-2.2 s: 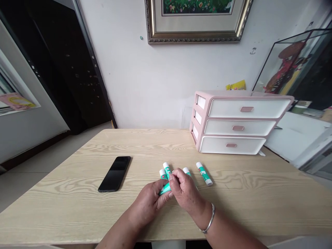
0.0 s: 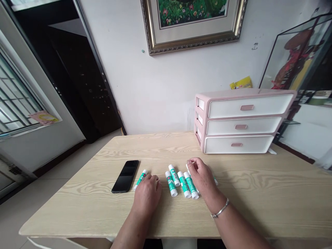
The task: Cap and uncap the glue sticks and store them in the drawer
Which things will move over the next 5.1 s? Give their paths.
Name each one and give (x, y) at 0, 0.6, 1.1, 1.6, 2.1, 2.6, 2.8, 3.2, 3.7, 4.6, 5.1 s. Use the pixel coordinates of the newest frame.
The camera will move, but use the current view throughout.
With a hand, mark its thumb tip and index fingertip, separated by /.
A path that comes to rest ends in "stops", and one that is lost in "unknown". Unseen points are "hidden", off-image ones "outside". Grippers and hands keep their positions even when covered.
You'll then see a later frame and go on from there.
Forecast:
green and white glue stick: (171, 183) (171, 183) (170, 182) (163, 178) (160, 175) (158, 176) (158, 178) (165, 182) (173, 187) (145, 178) (142, 175)
small white cap: (187, 167) (187, 167) (187, 168) (188, 171) (214, 160) (192, 161) (193, 163) stops
left hand: (156, 181)/(158, 181) (152, 179)/(150, 173) (171, 183)/(166, 186) (163, 181)/(162, 181) (162, 177)/(160, 177) (163, 178)/(162, 177) (164, 179)/(164, 177) (171, 187)/(172, 180) (178, 191)/(183, 188) (146, 183)/(144, 177) (142, 180)/(141, 178)
right hand: (188, 161)/(188, 163) (188, 162)/(187, 164) (187, 162)/(187, 164) (188, 163)/(189, 172) (207, 159)/(207, 157) (191, 163)/(189, 160) (191, 164)/(189, 161) (174, 173)/(173, 176) (181, 176)/(176, 180) (198, 160)/(193, 159) (197, 159)/(193, 160)

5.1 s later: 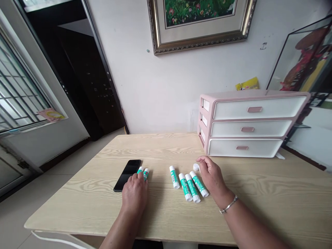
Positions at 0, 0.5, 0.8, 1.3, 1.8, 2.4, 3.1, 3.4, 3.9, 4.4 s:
green and white glue stick: (174, 177) (174, 177) (174, 177) (174, 177) (176, 176) (176, 175) (188, 177) (190, 182) (191, 190) (182, 207)
small white cap: (199, 167) (199, 166) (198, 163) (205, 167) (201, 170) (202, 172) stops
left hand: (144, 180)/(142, 178) (145, 178)/(141, 178) (157, 177)/(154, 176) (173, 183)/(173, 176) (173, 182)/(174, 173) (177, 173)/(170, 177) (183, 184)/(183, 178) (190, 187)/(190, 187) (188, 193)/(189, 203) (175, 198)/(177, 213)
right hand: (201, 161)/(197, 162) (200, 161)/(196, 163) (198, 158)/(198, 156) (198, 168)/(198, 167) (199, 173)/(198, 170) (201, 162)/(199, 163) (190, 166)/(187, 169) (191, 170)/(185, 169) (188, 178)/(184, 181) (210, 158)/(206, 160)

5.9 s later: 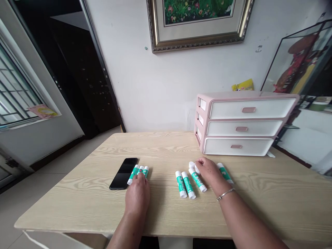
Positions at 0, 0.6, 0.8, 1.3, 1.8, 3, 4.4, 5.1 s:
green and white glue stick: (225, 174) (218, 167) (216, 165) (186, 172) (184, 177) (179, 189) (151, 173) (152, 174)
left hand: (144, 178)/(144, 178) (150, 181)/(150, 185) (151, 181)/(152, 186) (181, 184)/(178, 174) (181, 185)/(183, 181) (178, 193)/(179, 201) (150, 176)/(146, 176) (152, 176)/(147, 176)
right hand: (197, 162)/(196, 165) (218, 169)/(216, 163) (213, 167)/(211, 160) (188, 169)/(186, 160) (184, 166)/(182, 171) (208, 155)/(204, 156) (205, 156)/(201, 158) (202, 164)/(201, 162)

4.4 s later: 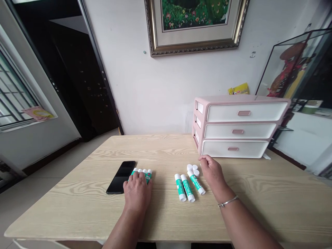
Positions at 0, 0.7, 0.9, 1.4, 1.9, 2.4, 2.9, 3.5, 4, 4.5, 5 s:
green and white glue stick: (180, 187) (180, 187) (180, 187) (180, 187) (176, 182) (177, 181) (176, 190) (157, 179) (158, 179) (158, 178) (157, 181)
green and white glue stick: (187, 188) (187, 188) (187, 188) (187, 188) (187, 188) (187, 188) (187, 188) (187, 188) (187, 188) (187, 188) (194, 186)
left hand: (148, 179)/(144, 179) (150, 179)/(144, 179) (151, 180)/(146, 180) (166, 187)/(165, 185) (173, 188)/(176, 181) (176, 183)/(179, 180) (179, 190)/(179, 199) (154, 182)/(154, 179) (157, 183)/(155, 180) (167, 189)/(168, 189) (192, 187)/(184, 185)
right hand: (202, 158)/(199, 160) (200, 167)/(199, 164) (200, 164)/(198, 163) (180, 174)/(179, 175) (183, 170)/(182, 173) (181, 169)/(179, 174) (199, 162)/(195, 161) (201, 158)/(197, 160) (206, 163)/(207, 160) (203, 163)/(202, 160) (204, 159)/(200, 157)

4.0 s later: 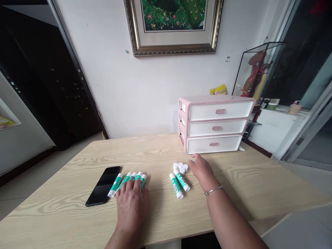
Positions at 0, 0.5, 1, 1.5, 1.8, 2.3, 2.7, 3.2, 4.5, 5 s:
green and white glue stick: (176, 185) (176, 185) (176, 184) (167, 179) (172, 182) (172, 193) (172, 199) (173, 215) (147, 184) (145, 183)
left hand: (143, 186)/(141, 183) (154, 191)/(155, 191) (179, 185)/(172, 184) (165, 184)/(165, 180) (173, 185)/(173, 183) (173, 186)/(176, 196) (170, 189)/(176, 200) (170, 204)/(175, 217) (147, 188)/(146, 185) (154, 193)/(156, 194)
right hand: (191, 160)/(192, 157) (189, 160)/(188, 157) (189, 157)/(185, 155) (175, 163)/(173, 165) (172, 168)/(167, 171) (171, 175)/(165, 175) (170, 178)/(165, 181) (186, 158)/(182, 160) (191, 164)/(190, 161) (182, 178)/(192, 182)

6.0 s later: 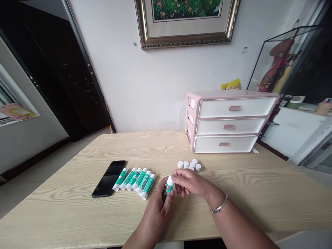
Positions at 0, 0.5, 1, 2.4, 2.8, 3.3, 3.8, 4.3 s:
green and white glue stick: (168, 188) (172, 194) (171, 218) (159, 185) (157, 182) (155, 186) (159, 187) (158, 185)
left hand: (175, 190)/(174, 179) (181, 195)/(180, 193) (176, 210)/(181, 220) (157, 191)/(156, 190) (158, 184)/(153, 182) (132, 178)/(126, 174) (129, 179)/(126, 176) (126, 179)/(126, 178)
right hand: (170, 176)/(172, 185) (171, 181)/(165, 182) unknown

